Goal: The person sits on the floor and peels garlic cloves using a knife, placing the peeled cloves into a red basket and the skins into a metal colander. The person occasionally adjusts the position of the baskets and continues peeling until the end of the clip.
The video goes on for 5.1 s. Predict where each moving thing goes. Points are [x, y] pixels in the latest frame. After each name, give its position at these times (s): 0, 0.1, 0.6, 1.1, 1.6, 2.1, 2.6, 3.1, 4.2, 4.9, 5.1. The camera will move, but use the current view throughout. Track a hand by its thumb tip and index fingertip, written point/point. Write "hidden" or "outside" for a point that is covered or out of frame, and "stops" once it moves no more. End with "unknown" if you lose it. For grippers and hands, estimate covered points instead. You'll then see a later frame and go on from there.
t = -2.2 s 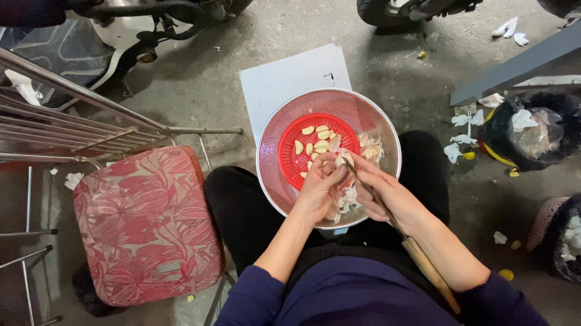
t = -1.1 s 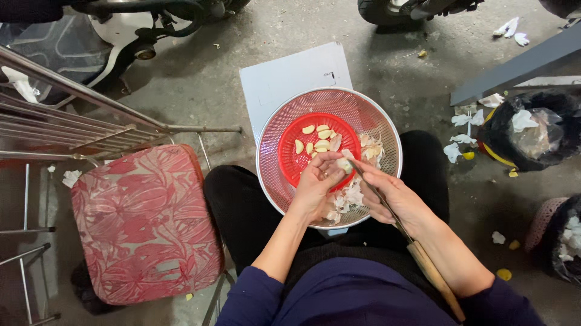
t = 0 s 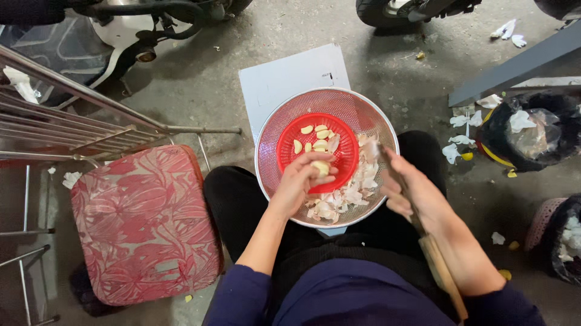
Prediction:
knife with wooden handle: [422, 232] [423, 227] [418, 229] [414, 229] [413, 230] [404, 238] [405, 235] [404, 237] [394, 231] [415, 225] [405, 231]
garlic clove: hidden hidden hidden hidden [332, 166] [349, 160] [347, 159] [338, 155] [334, 158] [339, 154] [344, 155]
left hand: [319, 170]/[328, 156] [316, 158]/[325, 147] [325, 151]/[317, 152] [300, 205]/[301, 207] [332, 176]/[333, 155] [350, 166]/[346, 142] [345, 163]/[343, 150] [331, 155]/[331, 150] [341, 159]/[331, 160] [336, 159]/[333, 150] [343, 160]/[341, 147]
right hand: [389, 157]/[378, 145] [393, 153]/[382, 140] [384, 160]/[379, 142] [380, 162]/[376, 149] [380, 163]/[385, 139] [361, 172]/[356, 147] [362, 168]/[349, 148] [360, 173]/[354, 152] [342, 174]/[341, 149] [382, 150]/[365, 146] [366, 164]/[358, 149]

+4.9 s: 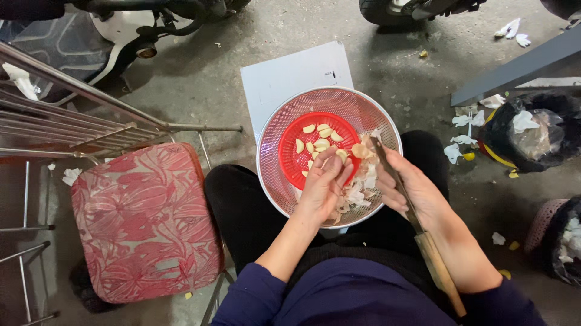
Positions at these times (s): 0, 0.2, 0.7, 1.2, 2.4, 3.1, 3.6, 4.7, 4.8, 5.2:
knife with wooden handle: [418, 228] [408, 234] [404, 236] [428, 228] [418, 231] [420, 230] [420, 231] [400, 225] stops
left hand: [338, 160]/[336, 151] [346, 160]/[343, 147] [349, 162]/[342, 149] [328, 160]/[328, 146] [340, 158]/[341, 150] [336, 150]/[332, 151] [334, 152]/[333, 152] [354, 150]/[348, 136] [354, 152]/[349, 137] [360, 148]/[349, 141]
right hand: [385, 151]/[368, 147] [369, 165]/[361, 150] [361, 169]/[353, 151] [398, 153]/[386, 142] [387, 161]/[388, 139] [388, 161]/[382, 141] [389, 159]/[380, 145] [358, 166]/[362, 138] [358, 165]/[361, 139] [360, 161]/[361, 137]

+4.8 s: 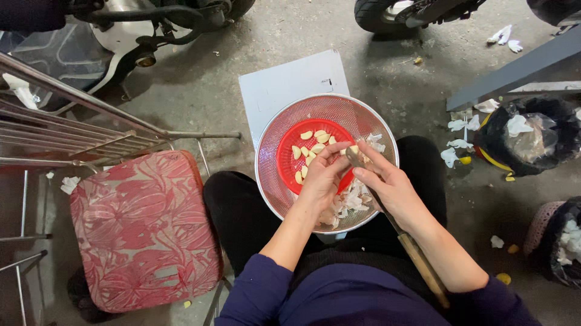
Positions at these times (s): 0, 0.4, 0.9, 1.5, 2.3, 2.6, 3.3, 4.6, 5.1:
knife with wooden handle: [399, 230] [401, 229] [421, 236] [421, 224] [408, 221] [402, 221] [387, 238] [397, 221] [395, 229]
red plastic basket: [317, 158] [317, 158] [317, 158] [317, 158] [317, 158] [317, 158] [317, 158] [316, 160] [309, 147]
garlic clove: [351, 150] [350, 154] [360, 153] [330, 148] hidden hidden hidden hidden hidden
left hand: [352, 158]/[347, 143] [358, 154]/[347, 147] [359, 157]/[355, 146] [321, 146]/[325, 142] [313, 164]/[317, 154] [308, 167]/[306, 161] [332, 172]/[323, 159] [283, 172]/[275, 157] [268, 168]/[255, 141]
right hand: [356, 171]/[359, 145] [358, 167]/[359, 143] [386, 162]/[370, 150] [393, 150]/[384, 135] [378, 152]/[371, 140] [368, 156]/[359, 148] [341, 179]/[341, 156] [358, 159]/[357, 144] [358, 166]/[356, 136]

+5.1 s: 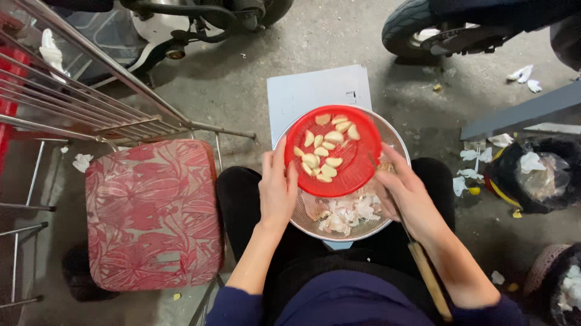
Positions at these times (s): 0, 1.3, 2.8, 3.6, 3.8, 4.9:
knife with wooden handle: [409, 239] [417, 242] [469, 141] [405, 259] [395, 266] [397, 265]
red plastic basket: [332, 150] [327, 164] stops
papery white garlic bulb: hidden hidden [419, 70] [332, 186] [330, 189] [327, 183]
left hand: [290, 165]/[283, 137] [330, 163]/[327, 155] [341, 170]/[333, 163] [337, 201]/[332, 165] [332, 200]/[327, 167] [324, 186]/[322, 173]
right hand: [380, 173]/[380, 145] [390, 173]/[384, 155] [430, 59]/[437, 71] [358, 203]/[356, 164] [345, 211]/[341, 180] [351, 209]/[340, 181]

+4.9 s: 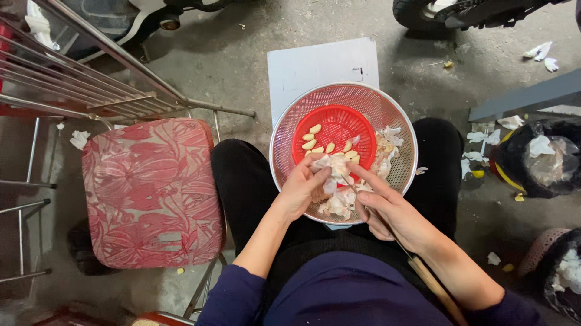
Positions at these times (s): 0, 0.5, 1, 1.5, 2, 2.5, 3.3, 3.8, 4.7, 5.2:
knife with wooden handle: [406, 254] [406, 245] [434, 253] [438, 264] [437, 264] [436, 270] [432, 261] [429, 259] [427, 263] [423, 260]
papery white garlic bulb: [333, 167] [334, 162] [368, 167] [386, 166] [382, 167] [389, 171] [379, 172] [376, 170] [373, 166] [371, 166]
left hand: [331, 169]/[328, 155] [322, 159]/[326, 152] [378, 179]/[369, 148] [390, 175]/[388, 148] [392, 184]/[382, 155] [388, 177]/[385, 156] [374, 175]/[373, 163] [370, 163]/[373, 156] [369, 163]/[370, 148] [369, 170]/[368, 153]
right hand: [359, 196]/[348, 165] [361, 180]/[348, 157] [401, 179]/[388, 161] [402, 193]/[397, 162] [399, 194]/[392, 163] [400, 201]/[395, 169] [398, 194]/[386, 168] [394, 191]/[382, 166] [388, 193]/[378, 165] [384, 192]/[377, 166]

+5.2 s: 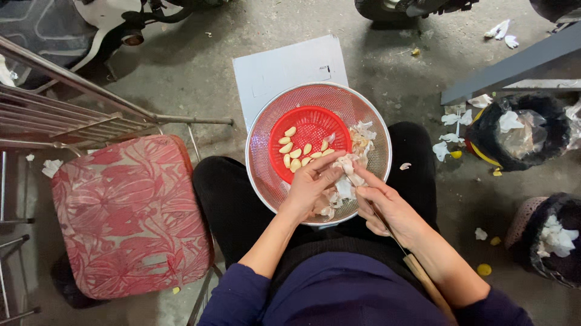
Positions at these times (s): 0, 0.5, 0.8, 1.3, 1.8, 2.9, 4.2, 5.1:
knife with wooden handle: [404, 253] [397, 241] [397, 233] [404, 241] [413, 247] [410, 247] [396, 243] [398, 241]
papery white garlic bulb: [344, 165] [337, 158] [335, 156] [347, 154] [365, 150] stops
left hand: [342, 169]/[341, 151] [328, 159]/[329, 147] [323, 161]/[325, 147] [342, 170]/[335, 152] [347, 177]/[343, 159] [344, 174]/[343, 157] [340, 168]/[336, 155] [347, 169]/[338, 162]
right hand: [359, 189]/[351, 163] [348, 179]/[338, 156] [352, 166]/[342, 150] [361, 176]/[353, 153] [376, 181]/[381, 153] [369, 184]/[353, 165] [344, 189]/[348, 154] [348, 186]/[348, 160]

